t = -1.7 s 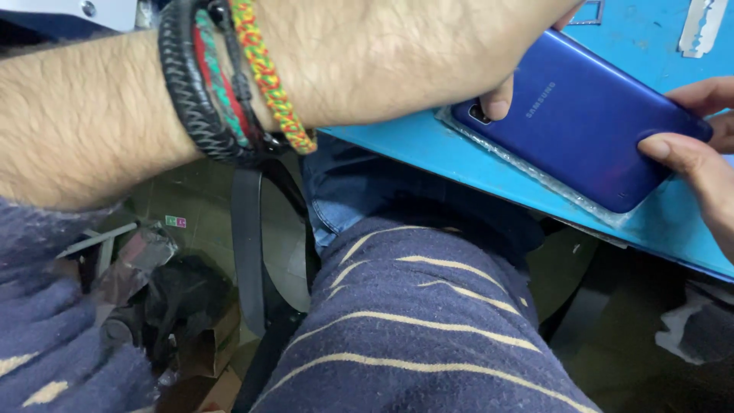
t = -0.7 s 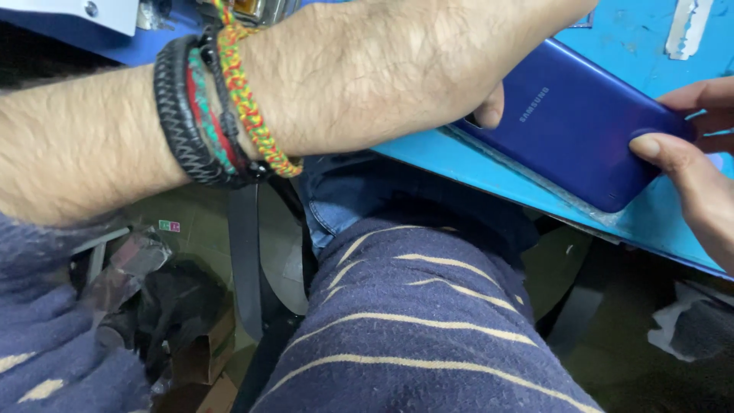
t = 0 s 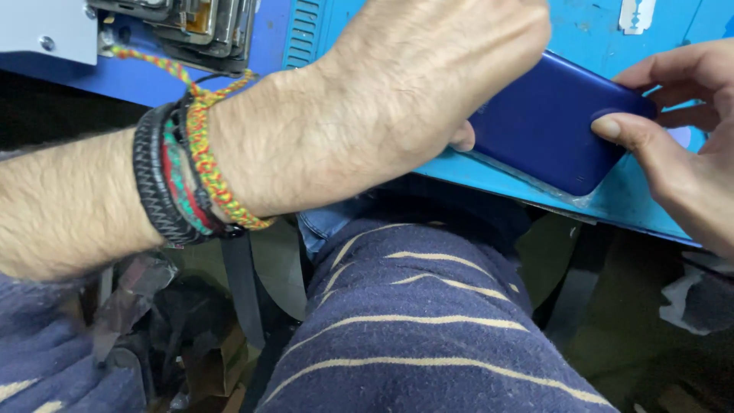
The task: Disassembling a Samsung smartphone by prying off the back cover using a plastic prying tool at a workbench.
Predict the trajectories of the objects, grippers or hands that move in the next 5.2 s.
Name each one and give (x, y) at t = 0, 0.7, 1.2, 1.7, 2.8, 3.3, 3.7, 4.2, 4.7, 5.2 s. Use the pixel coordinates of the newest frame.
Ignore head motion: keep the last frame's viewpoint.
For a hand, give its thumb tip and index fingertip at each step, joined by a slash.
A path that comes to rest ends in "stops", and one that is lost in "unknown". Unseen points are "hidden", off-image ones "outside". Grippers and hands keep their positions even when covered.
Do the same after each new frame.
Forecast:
blue Samsung back cover: (539, 117) (553, 113) (539, 103) (536, 96) (515, 195) (541, 216) (604, 115) (608, 182) (609, 183) (629, 225)
left hand: (455, 123)/(504, 52) (461, 133)/(503, 20) (473, 103)/(514, 0) (461, 51)/outside (420, 196)/(434, 156) (485, 150)/(519, 147) (516, 128)/(552, 115) (564, 158)/(600, 138) (574, 204)/(592, 175) (578, 231)/(596, 208)
right hand: (603, 121)/(640, 82) (561, 180)/(644, 82) (567, 178)/(636, 69) (574, 182)/(644, 55) (571, 259)/(583, 220) (652, 269)/(657, 249) unknown

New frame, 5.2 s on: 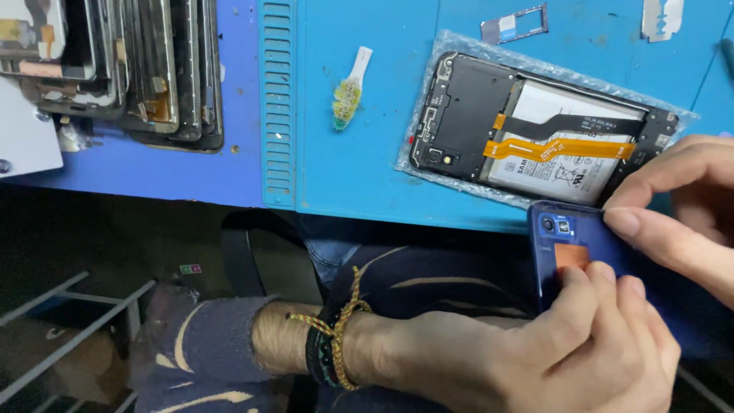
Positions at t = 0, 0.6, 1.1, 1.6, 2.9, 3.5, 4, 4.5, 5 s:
blue Samsung back cover: (654, 281) (660, 271) (673, 278) (676, 287) (660, 278) (664, 294) (659, 308) (634, 294) (616, 299)
left hand: (593, 322)/(612, 299) (609, 345)/(620, 288) (606, 343)/(629, 308) (615, 350)/(635, 313) (595, 345)/(618, 304) (591, 352)/(615, 316) (581, 357)/(609, 321) (572, 351)/(597, 304) (558, 349)/(583, 303)
right hand: (619, 229)/(625, 208) (631, 220)/(633, 198) (649, 229)/(643, 200) (653, 236)/(648, 204) (697, 237)/(673, 205) (625, 249)/(620, 226) (611, 254)/(613, 234) (623, 257)/(585, 211) (569, 252)/(561, 228)

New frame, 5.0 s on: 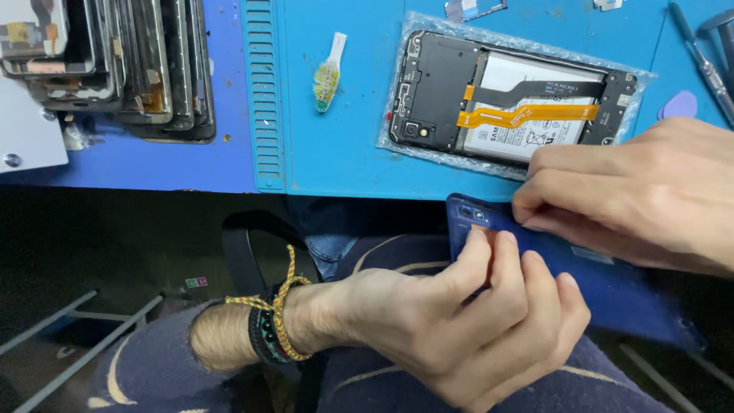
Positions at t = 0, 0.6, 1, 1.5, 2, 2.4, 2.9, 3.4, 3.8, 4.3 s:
blue Samsung back cover: (573, 266) (539, 218) (536, 207) (533, 240) (543, 255) (554, 253) (560, 246) (577, 246) (576, 246) (585, 245)
small dark side button: hidden (642, 100) (611, 137) (587, 163) (567, 186) hidden hidden hidden hidden hidden
left hand: (515, 314)/(535, 267) (494, 279)/(517, 222) (512, 270)/(491, 222) (504, 319)/(508, 264) (484, 321)/(502, 274) (492, 312)/(505, 263) (490, 307)/(507, 263) (516, 328)/(527, 271) (523, 316)/(530, 265) (527, 332)/(532, 272)
right hand: (536, 229)/(525, 207) (655, 94)/(631, 106) (641, 123)/(631, 134) (616, 182)/(591, 163) (617, 169)/(601, 177) (543, 192)/(543, 178) (559, 193)/(569, 182) (577, 197)/(572, 191) (569, 206)/(579, 187) (585, 202)/(581, 185)

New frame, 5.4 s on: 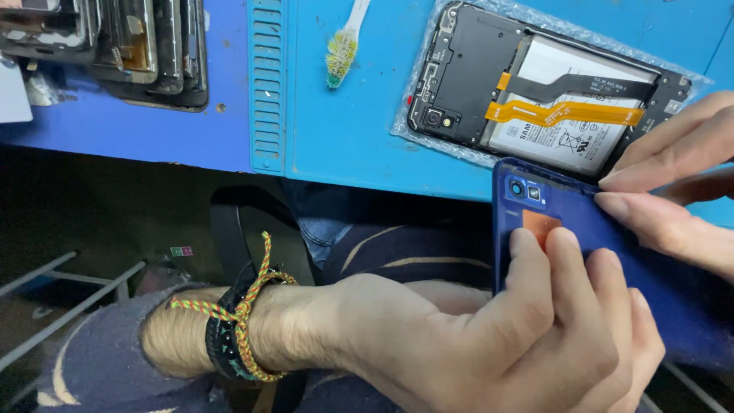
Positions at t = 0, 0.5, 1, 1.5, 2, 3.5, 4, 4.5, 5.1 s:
blue Samsung back cover: (625, 258) (627, 259) (626, 263) (627, 262) (623, 258) (566, 252) (546, 238) (577, 195) (591, 171)
left hand: (540, 299)/(582, 282) (544, 304)/(585, 280) (561, 318)/(583, 284) (559, 318)/(584, 292) (550, 340)/(581, 285) (494, 308)/(531, 260) (549, 342)/(573, 285) (490, 276)/(571, 252) (423, 177)/(569, 167)

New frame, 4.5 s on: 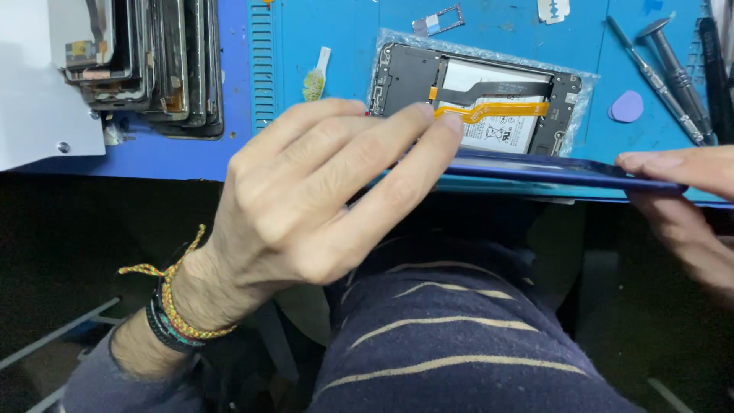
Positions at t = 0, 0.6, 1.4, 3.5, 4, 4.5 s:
blue Samsung back cover: (528, 170) (495, 120) (475, 116) (480, 108) (503, 122) (470, 119)
phone body with bubble wrap: (476, 101) (476, 101) (476, 101) (476, 101) (476, 101) (455, 125)
left hand: (403, 167)/(437, 130) (364, 122)/(434, 85) (348, 143)/(406, 58) unknown
right hand: (665, 192)/(657, 169) (639, 124)/(634, 85) (561, 166)/(598, 78) (557, 175)/(567, 94) (547, 176)/(557, 101) (547, 171)/(567, 87)

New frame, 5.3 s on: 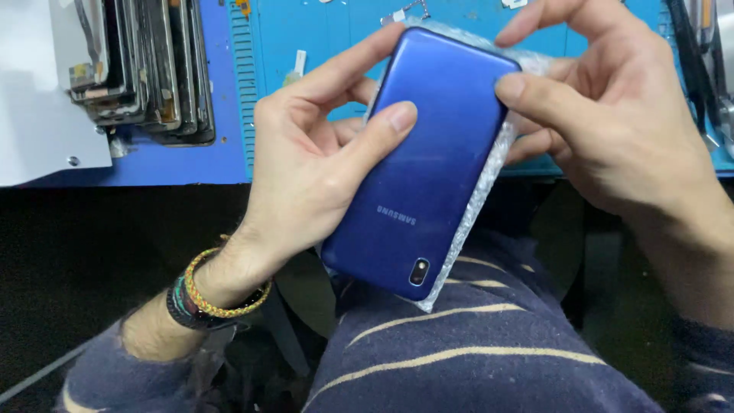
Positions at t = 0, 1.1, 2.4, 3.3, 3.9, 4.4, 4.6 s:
blue Samsung back cover: (422, 161) (424, 242) (435, 109) (432, 105) (433, 143) (447, 144) (450, 146)
phone body with bubble wrap: (429, 164) (433, 237) (441, 122) (437, 119) (437, 151) (455, 151) (456, 153)
left hand: (409, 126)/(407, 40) (362, 169)/(366, 172) outside outside outside/(437, 15) (379, 67)/(391, 92) (389, 78)/(378, 108)
right hand: (503, 87)/(503, 38) (461, 165)/(466, 163) (490, 8)/outside (482, 33)/outside (498, 130)/(514, 134) (508, 122)/(506, 123) (511, 118)/(500, 119)

